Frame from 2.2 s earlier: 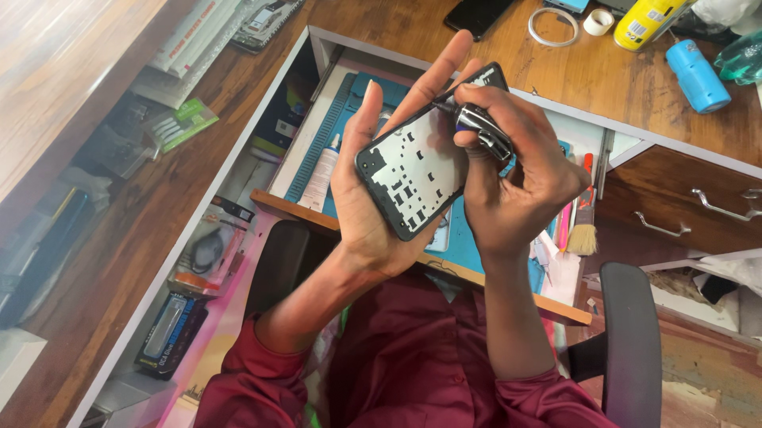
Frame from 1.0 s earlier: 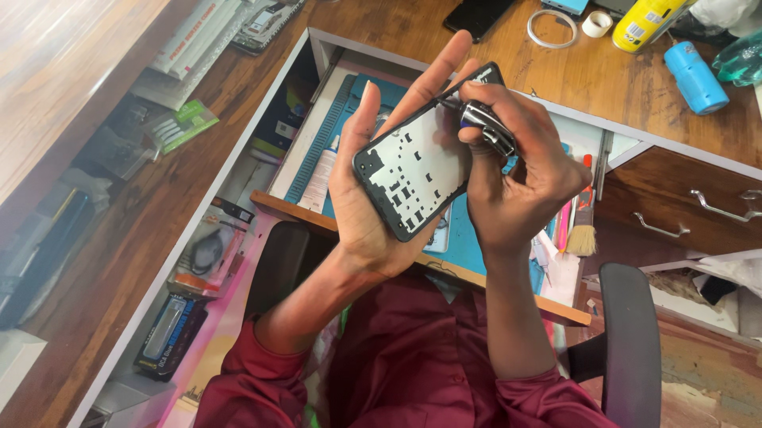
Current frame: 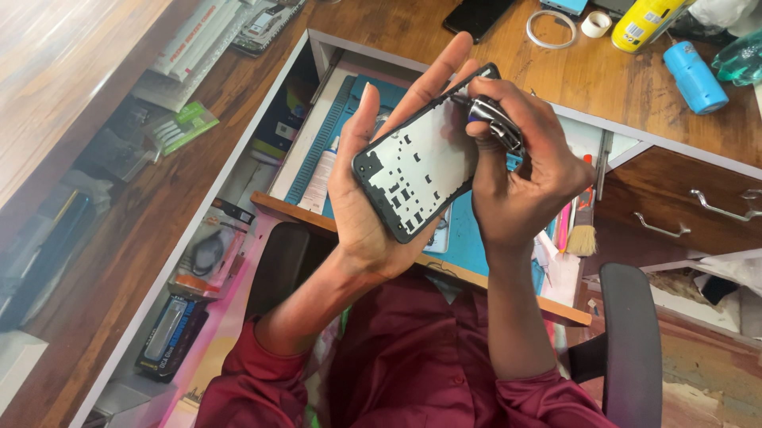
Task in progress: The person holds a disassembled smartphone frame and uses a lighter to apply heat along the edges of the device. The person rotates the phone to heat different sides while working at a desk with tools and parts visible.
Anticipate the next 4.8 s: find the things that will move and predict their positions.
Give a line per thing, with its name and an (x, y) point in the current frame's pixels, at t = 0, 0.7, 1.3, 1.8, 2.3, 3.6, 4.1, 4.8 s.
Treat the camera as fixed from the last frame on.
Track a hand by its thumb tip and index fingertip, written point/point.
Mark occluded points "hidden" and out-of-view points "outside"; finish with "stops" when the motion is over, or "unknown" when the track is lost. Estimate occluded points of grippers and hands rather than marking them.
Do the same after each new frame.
black glue tube with nozzle: (491, 119) (487, 121) (488, 121) (494, 119) (496, 118) (501, 115) stops
right hand: (471, 109)/(489, 84) (466, 112)/(483, 91) (467, 111)/(484, 92) (476, 108)/(488, 90) (478, 108)/(493, 89) (483, 103)/(499, 83) stops

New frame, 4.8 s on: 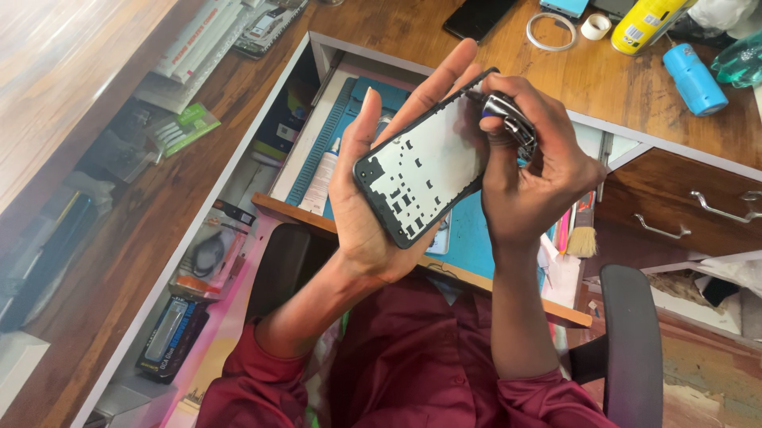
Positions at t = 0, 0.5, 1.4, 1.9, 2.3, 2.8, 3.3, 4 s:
black glue tube with nozzle: (506, 115) (506, 115) (512, 113) (515, 110) (516, 108) (520, 107) (519, 108) (512, 111)
right hand: (486, 103)/(500, 87) (490, 104)/(501, 81) (496, 103)/(505, 84) (500, 101)/(509, 81) (503, 99)/(512, 79) (505, 98)/(517, 78) (503, 96)/(515, 79) (499, 100)/(510, 82)

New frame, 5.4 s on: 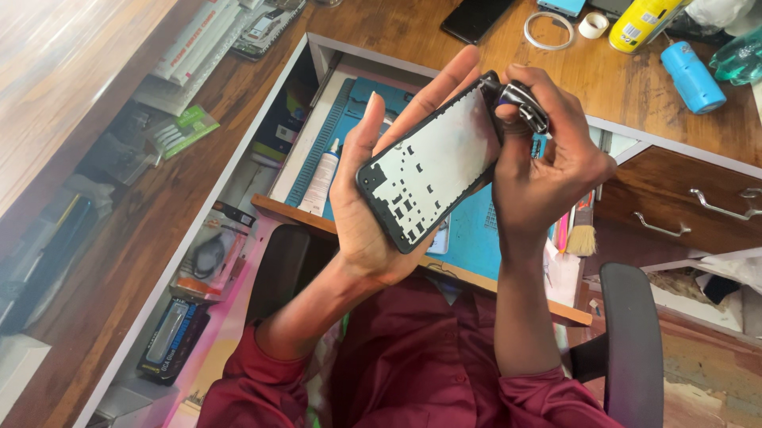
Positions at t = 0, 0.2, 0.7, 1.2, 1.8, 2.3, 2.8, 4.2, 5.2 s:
disassembled smartphone frame: (435, 163) (435, 164) (436, 164) (446, 168) (442, 171) (443, 174) (444, 174) (447, 184) (443, 183)
black glue tube with nozzle: (520, 103) (524, 102) (529, 101) (580, 98) (579, 103) (595, 100) (591, 97) (561, 116) (550, 119)
left hand: (365, 99)/(461, 58) (366, 95)/(463, 59) (367, 97)/(464, 57) (349, 84)/(476, 69) (399, 109)/(478, 51) (376, 77)/(497, 60) (381, 81)/(459, 32) (416, 125)/(487, 77) (413, 125)/(477, 84)
right hand: (505, 95)/(520, 74) (507, 90)/(521, 77) (514, 92)/(529, 73) (565, 98)/(567, 69) (564, 105)/(575, 66) (580, 95)/(589, 66) (573, 97)/(588, 59) (540, 103)/(558, 78) (532, 103)/(550, 78)

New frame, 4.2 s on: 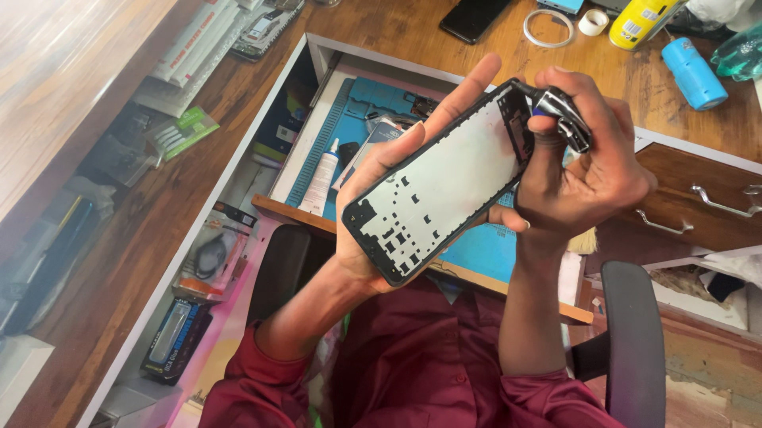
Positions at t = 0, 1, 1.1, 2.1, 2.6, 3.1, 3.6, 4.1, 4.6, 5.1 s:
black glue tube with nozzle: (557, 114) (546, 117) (540, 121) (526, 131) (549, 115) stops
left hand: (410, 125)/(482, 75) (407, 124)/(472, 82) (406, 123)/(469, 82) (401, 120)/(471, 82) (400, 122)/(471, 85) (402, 122)/(469, 83) (407, 127)/(465, 80) (407, 129)/(467, 85) (411, 134)/(469, 86) (415, 135)/(473, 76)
right hand: (535, 100)/(553, 75) (527, 101)/(545, 75) (519, 105)/(542, 78) (512, 134)/(526, 89) (524, 103)/(549, 78) (522, 101)/(547, 76) (523, 95)/(552, 72) (530, 95)/(556, 72) (520, 102)/(551, 79) (520, 101)/(550, 79)

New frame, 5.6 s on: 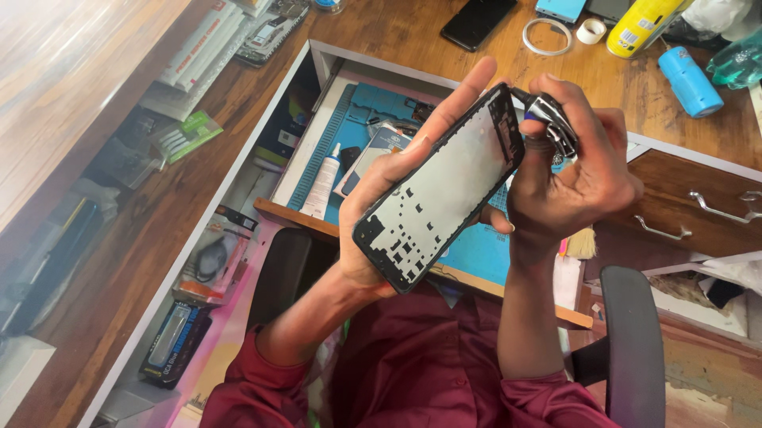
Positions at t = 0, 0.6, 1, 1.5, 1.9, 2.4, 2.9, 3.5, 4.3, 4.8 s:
disassembled smartphone frame: (443, 188) (425, 176) (401, 159) (404, 172) (451, 201) (449, 201) (446, 202) stops
black glue tube with nozzle: (548, 120) (567, 120) (533, 160) (482, 194) (482, 185) (477, 183) (476, 189) (471, 176) (463, 187) (475, 172)
left hand: (417, 140)/(471, 85) (443, 185)/(368, 62) (445, 190)/(316, 62) (306, 168)/(386, 91) (387, 183)/(451, 114) (393, 186)/(453, 114) (391, 186)/(452, 118) (383, 177)/(449, 120) (385, 177)/(448, 128) (388, 185)/(441, 119)
right hand: (522, 104)/(551, 83) (549, 119)/(549, 96) (497, 168)/(497, 135) (461, 218)/(493, 131) (448, 188)/(471, 141) (447, 169)/(468, 142) (441, 178)/(467, 143) (451, 164)/(462, 139) (435, 173)/(458, 144) (453, 162)/(471, 134)

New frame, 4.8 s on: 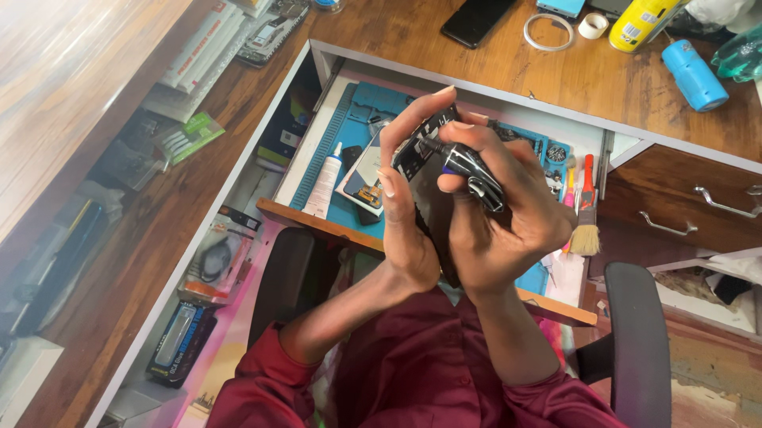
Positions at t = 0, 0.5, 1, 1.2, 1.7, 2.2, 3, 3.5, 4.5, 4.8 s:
black glue tube with nozzle: (469, 170) (462, 178) (473, 165) (474, 164) (474, 166) (484, 161) (478, 161) (480, 161) (487, 152) (488, 150)
right hand: (447, 160)/(464, 132) (442, 168)/(464, 132) (450, 160)/(465, 135) (451, 160)/(464, 134) (449, 154)/(468, 131) (449, 149)/(475, 124) (446, 155)/(472, 127) (449, 151)/(477, 126) (452, 144)/(478, 123) (451, 144)/(478, 122)

